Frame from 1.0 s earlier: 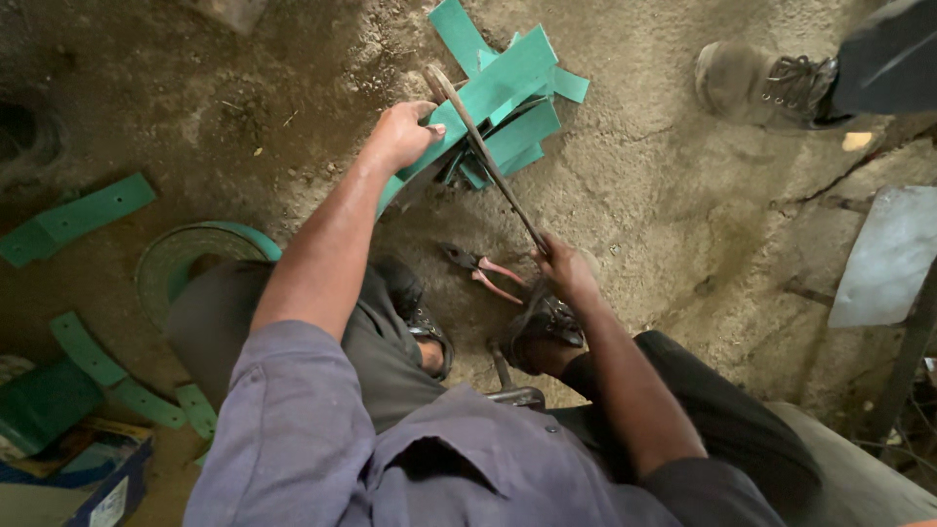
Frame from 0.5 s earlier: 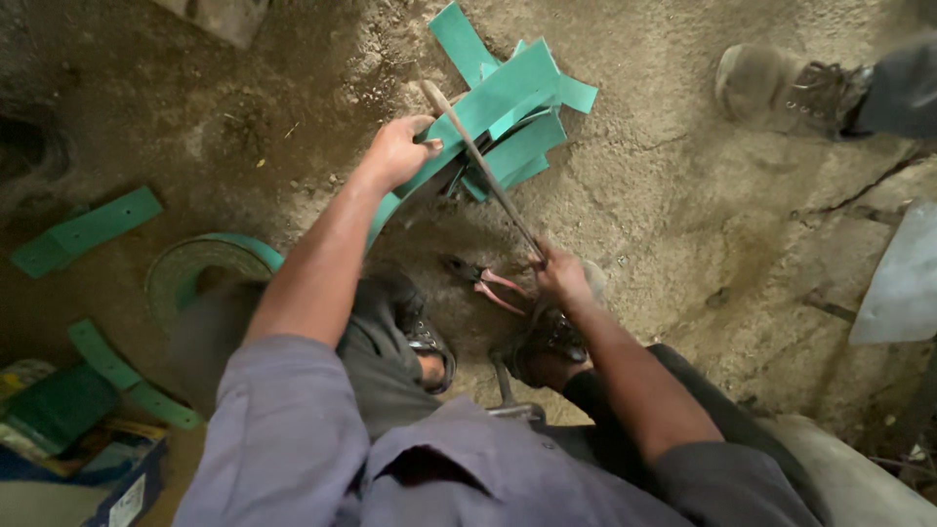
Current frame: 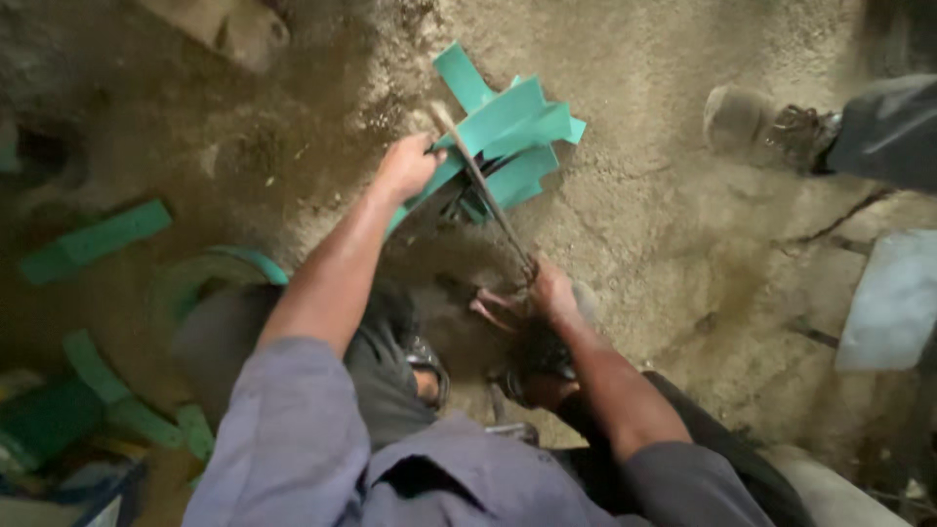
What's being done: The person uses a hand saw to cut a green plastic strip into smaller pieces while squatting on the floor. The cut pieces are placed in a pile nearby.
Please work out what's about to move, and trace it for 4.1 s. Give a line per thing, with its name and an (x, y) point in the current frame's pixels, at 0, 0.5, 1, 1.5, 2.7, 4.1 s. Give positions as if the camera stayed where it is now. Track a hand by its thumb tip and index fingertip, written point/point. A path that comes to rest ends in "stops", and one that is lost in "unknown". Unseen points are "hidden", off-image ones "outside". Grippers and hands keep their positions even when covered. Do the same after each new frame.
long green plastic strip: (457, 149) (450, 167) (455, 169) (451, 182) (466, 278) (455, 162)
left hand: (445, 156)/(437, 152) (446, 164)/(436, 156) (451, 166)/(443, 160) (456, 171)/(446, 167) (521, 224)/(512, 212) (444, 170)/(435, 159)
right hand: (533, 274)/(531, 264) (535, 288)/(531, 262) (536, 286)/(536, 257) (540, 299)/(545, 266) (508, 256)/(510, 241) (542, 288)/(553, 284)

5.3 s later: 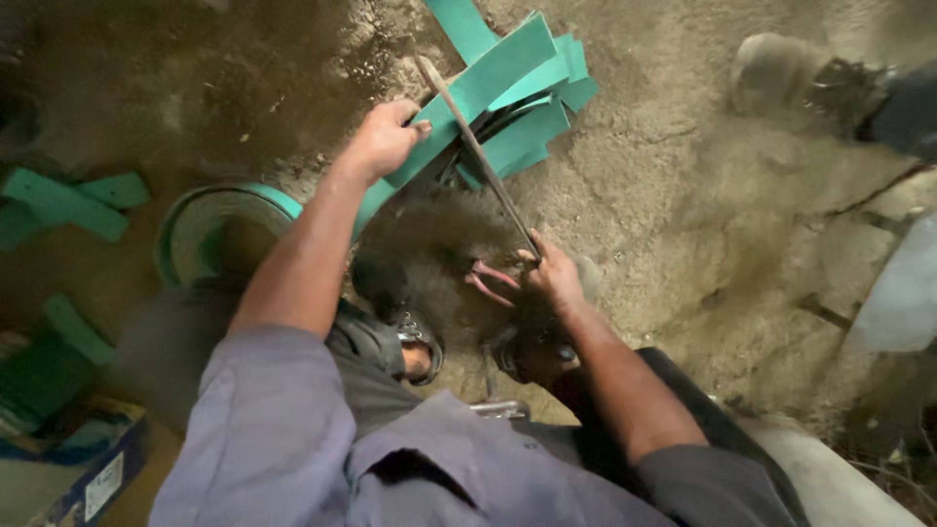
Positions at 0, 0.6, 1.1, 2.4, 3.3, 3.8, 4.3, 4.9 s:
long green plastic strip: (436, 127) (445, 128) (447, 143) (427, 177) (501, 209) (395, 74) (446, 118) (443, 126)
long-handled metal shears: (482, 158) (483, 160) (494, 169) (481, 156) (498, 169) (499, 170) (494, 184) (486, 169)
left hand: (429, 131)/(422, 128) (438, 119)/(433, 116) (444, 126)/(439, 121) (449, 145)/(441, 137) (496, 230)/(498, 207) (384, 106)/(369, 99) (431, 129)/(419, 109) (428, 138)/(414, 112)
right hand: (522, 256)/(530, 236) (530, 266)/(535, 238) (537, 274)/(542, 241) (525, 256)/(530, 220) (569, 183)/(562, 176) (539, 280)/(554, 272) (542, 289)/(555, 280) (528, 271)/(538, 250)

